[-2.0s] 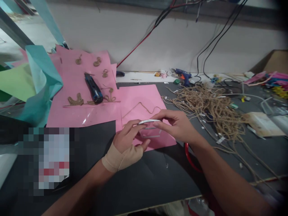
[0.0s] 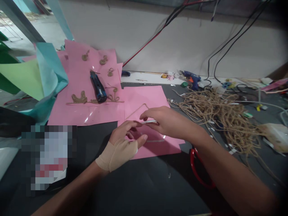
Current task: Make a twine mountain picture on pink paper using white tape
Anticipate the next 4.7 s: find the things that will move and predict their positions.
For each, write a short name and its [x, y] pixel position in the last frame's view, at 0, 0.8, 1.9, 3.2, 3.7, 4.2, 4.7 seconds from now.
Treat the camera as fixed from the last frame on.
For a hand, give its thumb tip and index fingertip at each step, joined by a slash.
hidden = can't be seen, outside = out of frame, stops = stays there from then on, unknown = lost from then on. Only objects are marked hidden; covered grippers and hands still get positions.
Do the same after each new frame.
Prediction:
thin white tape roll: [151, 122] [177, 110] [173, 121] [166, 133] stops
left hand: [144, 136]/[143, 126] [141, 132]/[138, 123] [129, 132]/[133, 123] [133, 133]/[130, 122] [134, 132]/[130, 119] [134, 133]/[130, 124] [132, 132]/[128, 126]
right hand: [148, 123]/[142, 122] [168, 110]/[169, 113] [150, 120]/[149, 121] [135, 122]/[135, 124] [133, 120]/[133, 122] [133, 122]/[132, 123] [131, 122]/[133, 124]

